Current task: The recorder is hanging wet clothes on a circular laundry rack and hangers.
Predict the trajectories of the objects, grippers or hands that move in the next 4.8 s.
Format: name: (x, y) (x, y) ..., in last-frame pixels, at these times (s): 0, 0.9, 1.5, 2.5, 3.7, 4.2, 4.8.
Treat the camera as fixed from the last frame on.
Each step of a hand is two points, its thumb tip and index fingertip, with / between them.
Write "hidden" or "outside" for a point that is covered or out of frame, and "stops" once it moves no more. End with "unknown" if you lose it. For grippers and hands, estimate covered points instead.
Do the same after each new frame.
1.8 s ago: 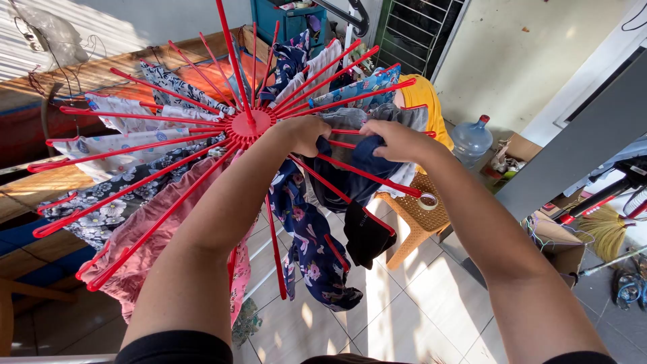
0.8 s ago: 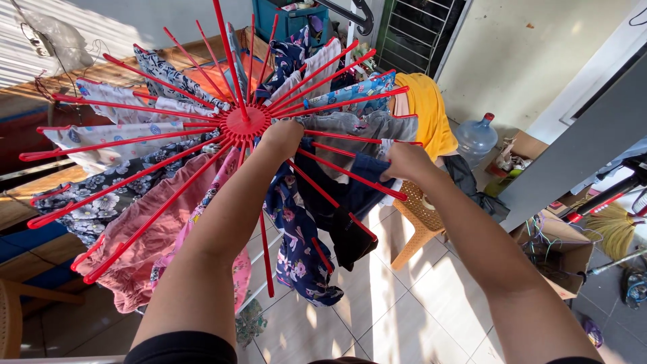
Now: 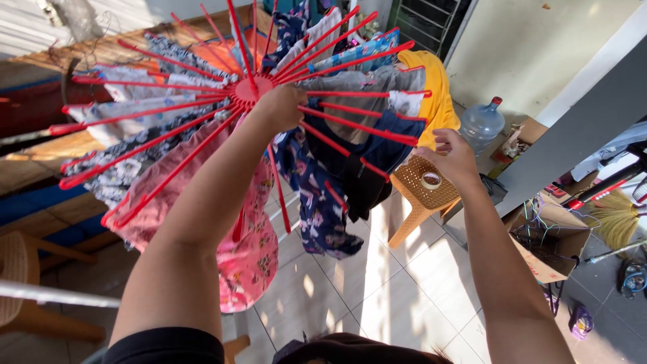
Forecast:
dark gray briefs: hidden outside outside outside outside outside (189, 341)
left hand: (298, 117)/(303, 105) (227, 303)/(227, 297) (151, 363)/(153, 357) outside/(147, 362) outside outside outside
right hand: (415, 155)/(429, 135) (319, 269)/(323, 263) (177, 363)/(181, 353) outside outside (184, 355)/(167, 324) (241, 324)/(231, 316)

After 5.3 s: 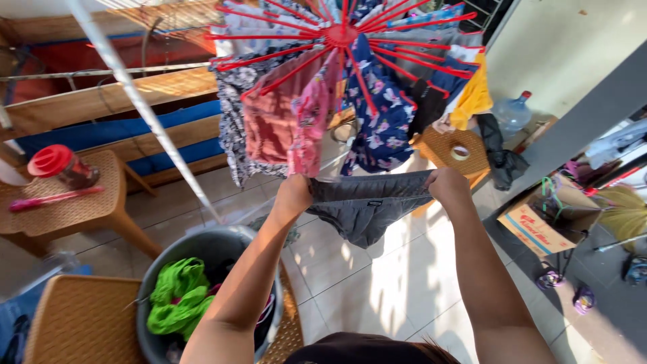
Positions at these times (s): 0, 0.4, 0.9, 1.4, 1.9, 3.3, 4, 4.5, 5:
dark gray briefs: (368, 205) (463, 166) (527, 104) (555, 44) (562, 13) (424, 24) (446, 34) (452, 38) (465, 25)
left hand: (306, 190)/(308, 189) (400, 165)/(402, 144) (474, 78)/(474, 72) (497, 21)/(495, 21) (486, 12)/(484, 16) (358, 46)/(354, 46) (393, 54)/(393, 52) (391, 52)/(391, 52) (403, 53)/(409, 42)
right hand: (434, 188)/(426, 187) (514, 168)/(508, 163) (593, 114)/(586, 110) (623, 51)/(613, 49) (619, 23)/(607, 20) (435, 39)/(428, 38) (431, 63)/(428, 53) (445, 66)/(450, 60) (454, 64)/(459, 49)

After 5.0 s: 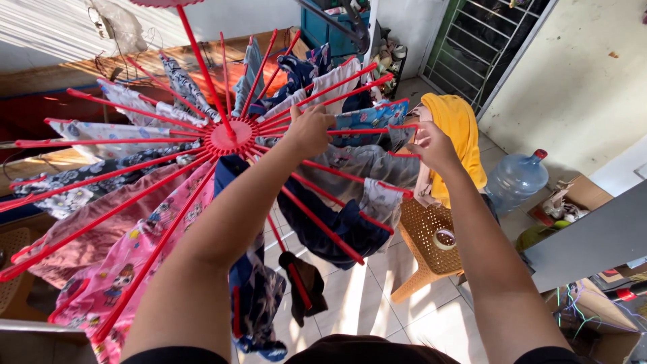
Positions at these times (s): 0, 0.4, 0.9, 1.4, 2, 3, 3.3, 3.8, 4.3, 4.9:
dark gray briefs: (372, 139) (344, 144) stops
red circular laundry rack: (231, 136) (233, 140) (217, 136) stops
left hand: (327, 142)/(335, 128) (295, 171)/(298, 162) (243, 210)/(246, 199) (82, 356)/(82, 359) outside outside outside outside outside outside
right hand: (406, 150)/(413, 130) (411, 192)/(418, 182) (378, 244)/(381, 235) (305, 310)/(308, 301) outside outside outside outside outside outside

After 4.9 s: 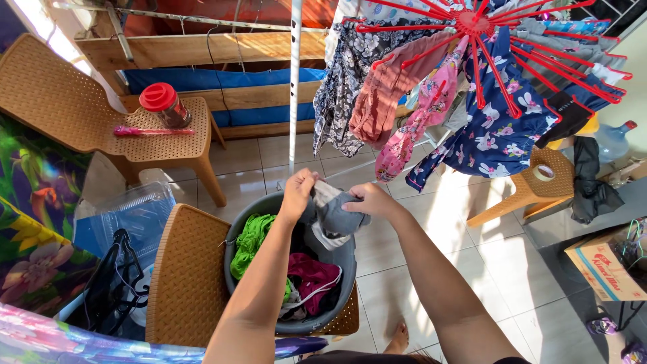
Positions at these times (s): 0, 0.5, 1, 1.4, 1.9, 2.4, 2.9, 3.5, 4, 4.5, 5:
gray briefs with pale lining: (334, 214) (338, 206) (348, 220) (344, 207) (272, 247) (337, 235) (337, 200) (345, 203) (320, 210) (327, 214) (335, 213)
left hand: (316, 176)/(319, 185) (306, 165)/(301, 178) (301, 168)/(299, 177) (311, 222)/(304, 207) (270, 230)/(268, 208) (340, 202)/(336, 185) (327, 221)/(325, 211) (287, 181)/(301, 184) (325, 175)/(323, 177) (323, 175)/(318, 174) (299, 163)/(296, 164)
right hand: (345, 208)/(348, 203) (370, 197)/(381, 208) (382, 194)/(379, 200) (386, 221)/(380, 205) (386, 254)/(383, 227) (327, 220)/(325, 219) (351, 162)/(338, 162) (401, 172)/(398, 183) (329, 215)/(325, 202) (322, 209)/(326, 200) (358, 206)/(360, 210)

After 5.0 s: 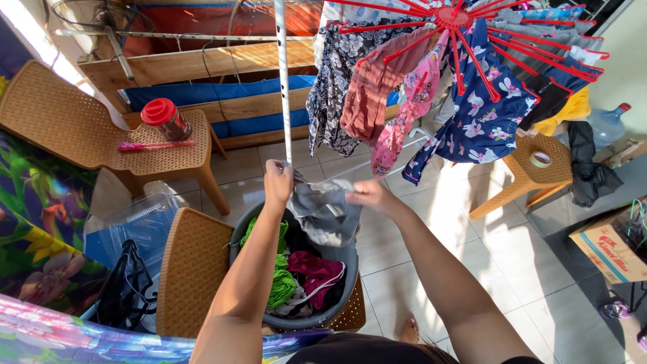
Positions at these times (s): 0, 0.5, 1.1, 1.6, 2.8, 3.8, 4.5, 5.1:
gray briefs with pale lining: (326, 210) (367, 205) (349, 203) (353, 206) (611, 158) outside (611, 14) (550, 12)
left hand: (288, 165)/(285, 165) (361, 185)/(359, 184) (357, 154)/(365, 158) (358, 159)/(359, 159) (637, 129)/(630, 129) outside outside (501, 2)/outside
right hand: (347, 202)/(350, 206) (357, 175)/(353, 158) (354, 242)/(348, 215) (368, 226)/(363, 222) outside outside outside outside

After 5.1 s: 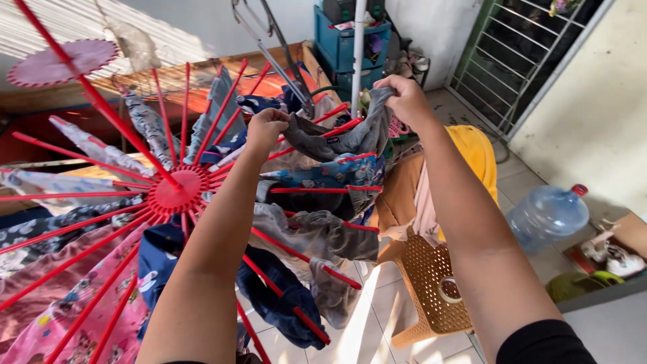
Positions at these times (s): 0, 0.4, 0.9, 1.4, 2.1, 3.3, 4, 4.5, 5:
gray briefs with pale lining: (342, 136) (297, 149) (296, 153) (313, 156) (333, 160) (202, 233) hidden hidden hidden
left hand: (286, 125)/(289, 118) (249, 139)/(253, 134) (248, 141)/(248, 139) (270, 163)/(271, 151) (268, 171)/(264, 162) (115, 338)/(123, 315) outside outside outside
right hand: (378, 96)/(374, 88) (326, 125)/(322, 121) (336, 125)/(321, 123) (343, 139)/(353, 137) (378, 142)/(386, 147) (194, 357)/(193, 321) outside outside outside

